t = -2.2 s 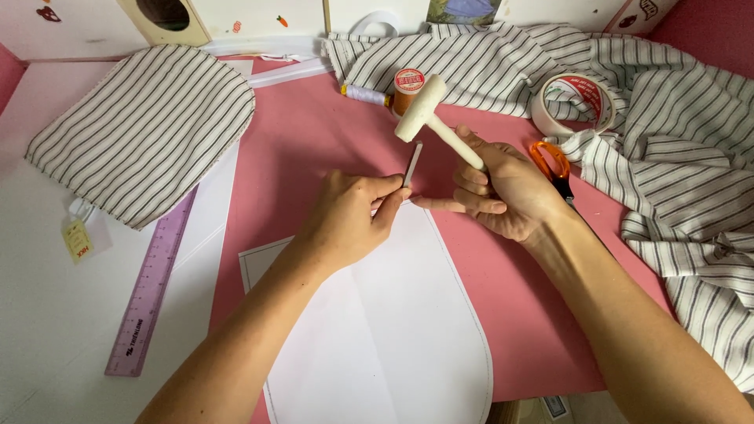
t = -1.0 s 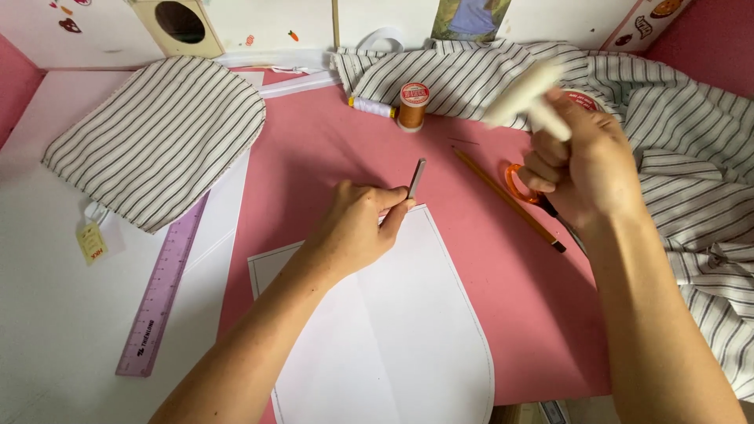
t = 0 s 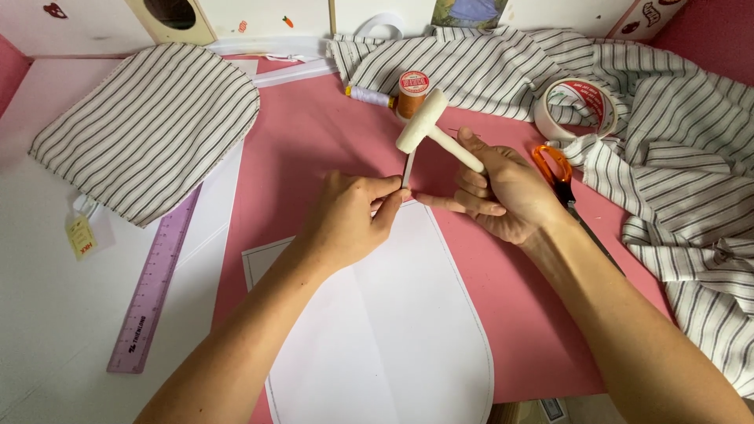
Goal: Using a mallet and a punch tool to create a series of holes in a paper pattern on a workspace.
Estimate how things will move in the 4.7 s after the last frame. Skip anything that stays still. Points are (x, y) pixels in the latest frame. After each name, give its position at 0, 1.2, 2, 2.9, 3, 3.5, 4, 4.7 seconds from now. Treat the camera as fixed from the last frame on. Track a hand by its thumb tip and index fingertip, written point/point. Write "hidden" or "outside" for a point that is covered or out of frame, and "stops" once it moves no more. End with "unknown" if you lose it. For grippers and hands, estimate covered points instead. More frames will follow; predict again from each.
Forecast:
white mallet: (439, 135) (465, 135) (427, 136) (438, 155) (491, 133) (454, 137) (426, 134) (427, 136)
metal punch tool: (409, 168) (410, 172) (394, 169) (402, 183) (407, 171) (404, 173) (383, 164) (402, 170)
left hand: (400, 190)/(401, 207) (402, 196)/(394, 215) (390, 188)/(396, 208) (393, 198)/(402, 195) (399, 194)/(368, 215) (397, 197)/(370, 220) (385, 190)/(393, 202) (388, 194)/(389, 210)
right hand: (461, 127)/(486, 189) (537, 87)/(539, 165) (458, 122)/(477, 188) (504, 103)/(515, 173) (523, 91)/(544, 157) (518, 96)/(533, 176) (458, 111)/(472, 181) (455, 120)/(473, 186)

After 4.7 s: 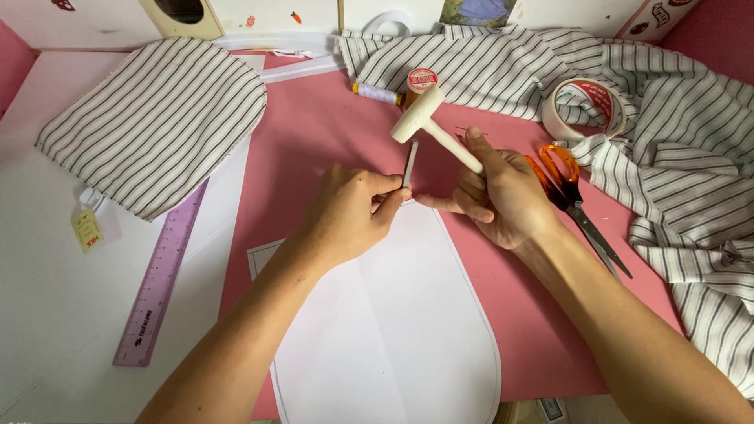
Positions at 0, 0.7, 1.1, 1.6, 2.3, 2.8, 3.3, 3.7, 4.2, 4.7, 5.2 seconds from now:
white mallet: (437, 132) (546, 82) (481, 141) (418, 154) (425, 141) (424, 144) (472, 122) (456, 130) (427, 135) (433, 128) (432, 129)
metal punch tool: (410, 166) (410, 171) (408, 173) (389, 168) (404, 166) (405, 168) (406, 171) (404, 177) (384, 158) (403, 166) (403, 170)
left hand: (395, 190)/(396, 206) (399, 194)/(365, 213) (398, 196)/(365, 215) (392, 188)/(392, 206) (393, 191)/(401, 199) (391, 194)/(403, 194) (397, 194)/(364, 214) (390, 198)/(359, 215) (386, 190)/(387, 210) (389, 194)/(392, 208) (389, 196)/(394, 202)
right hand: (466, 116)/(483, 183) (549, 89)/(558, 138) (536, 87)/(538, 174) (460, 133)/(472, 191) (467, 126)/(476, 185) (464, 126)/(478, 188) (537, 87)/(562, 154) (530, 91)/(552, 168) (461, 126)/(477, 189) stops

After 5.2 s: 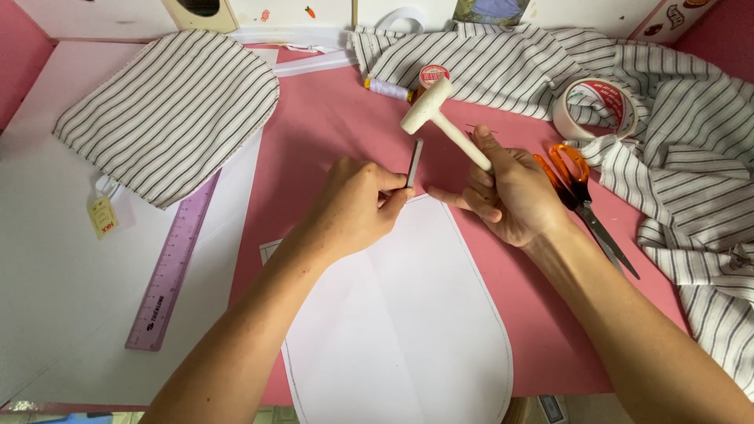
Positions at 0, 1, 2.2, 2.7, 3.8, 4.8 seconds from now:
white mallet: (445, 125) (555, 79) (443, 135) (485, 122) (461, 155) (446, 133)
left hand: (400, 191)/(405, 197) (403, 191)/(369, 200) (397, 189)/(398, 205) (399, 192)/(368, 205) (399, 194)/(399, 206) (396, 194)/(404, 193)
right hand: (476, 119)/(489, 184) (523, 102)/(529, 159) (470, 120)/(490, 186) (545, 88)/(545, 166) (515, 105)/(535, 174) (476, 115)/(498, 182)

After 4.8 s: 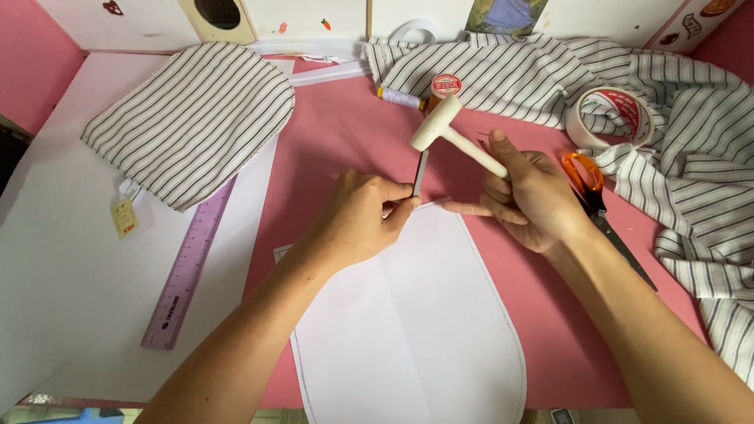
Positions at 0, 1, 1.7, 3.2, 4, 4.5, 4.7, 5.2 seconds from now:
white mallet: (457, 140) (460, 141) (437, 155) (554, 105) (517, 93) (445, 141) stops
left hand: (406, 201)/(415, 200) (406, 200)/(412, 211) (405, 199)/(404, 212) (410, 203)/(375, 222) (405, 201)/(388, 222) (401, 200)/(400, 220) (401, 201)/(413, 208) (403, 204)/(412, 208)
right hand: (487, 123)/(509, 189) (492, 127)/(504, 191) (474, 140)/(490, 198) (575, 83)/(588, 154) (546, 109)/(531, 141) (482, 132)/(494, 194) stops

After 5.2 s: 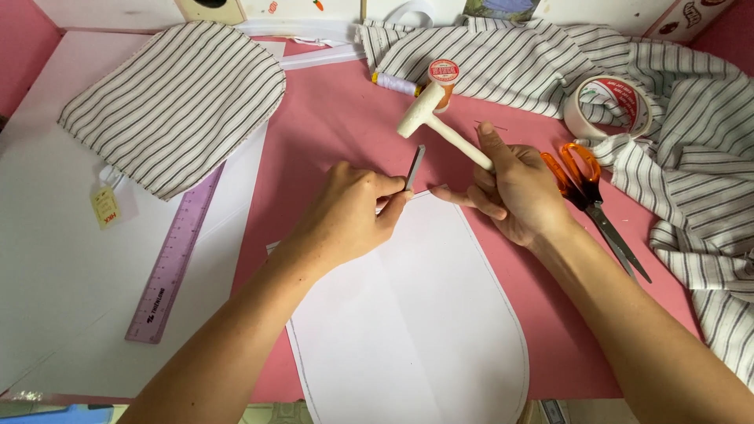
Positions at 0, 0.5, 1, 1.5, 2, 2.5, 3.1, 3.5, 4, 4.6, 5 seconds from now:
white mallet: (442, 128) (489, 123) (438, 146) (436, 141) (508, 93) (516, 112) (437, 150) (434, 150) (431, 153) (487, 118) (548, 94)
metal punch tool: (415, 168) (413, 172) (397, 163) (406, 166) (410, 168) (410, 173) (397, 168) (396, 169) (403, 171) (404, 170) (411, 175)
left hand: (398, 193)/(407, 197) (403, 193)/(368, 214) (393, 187)/(394, 206) (393, 190)/(401, 200) (395, 193)/(405, 195) (399, 194)/(364, 214) (392, 190)/(391, 211) (388, 191)/(382, 216) (390, 194)/(399, 202) (395, 193)/(360, 210) (397, 196)/(366, 219)
right hand: (477, 120)/(493, 182) (540, 90)/(560, 159) (478, 120)/(497, 187) (477, 124)/(493, 189) (514, 100)/(517, 170) (557, 84)/(573, 155) (472, 130)/(492, 189) (473, 128)/(491, 190) (470, 130)/(486, 190) (518, 103)/(533, 162) (565, 81)/(581, 156)

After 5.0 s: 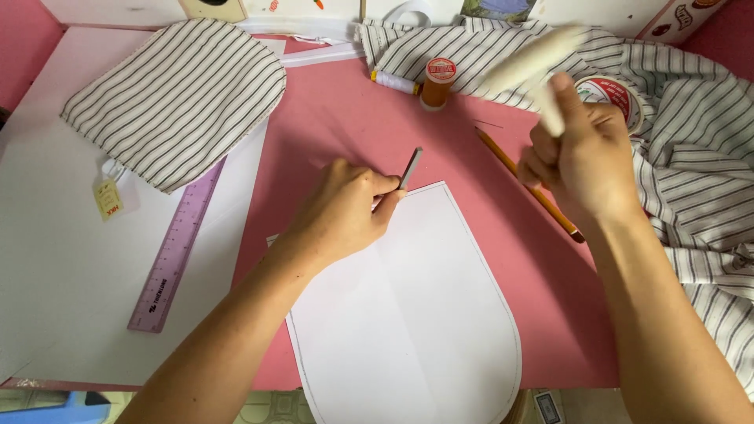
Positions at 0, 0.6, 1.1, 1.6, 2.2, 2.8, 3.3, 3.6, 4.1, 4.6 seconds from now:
white mallet: (542, 88) (508, 92) (450, 105) (429, 129) (435, 118) (483, 79) (575, 74) (472, 120) (454, 114) (449, 117)
metal punch tool: (410, 168) (411, 167) (427, 168) (414, 154) (425, 157) (425, 161) (426, 163) (426, 163) (418, 159) (422, 158)
left hand: (396, 189)/(366, 211) (395, 187)/(368, 210) (414, 189)/(407, 206) (407, 181)/(415, 188) (415, 186)/(427, 175) (415, 187)/(395, 207) (416, 187)/(390, 207) (416, 186)/(396, 206) (410, 186)/(410, 200) (408, 186)/(419, 190)
right hand: (558, 76)/(574, 148) (550, 79)/(547, 135) (490, 104)/(500, 172) (464, 113)/(491, 181) (474, 112)/(495, 177) (532, 87)/(530, 145) (575, 103)/(595, 135) (541, 92)/(565, 164) (478, 116)/(508, 172) (477, 120)/(503, 171)

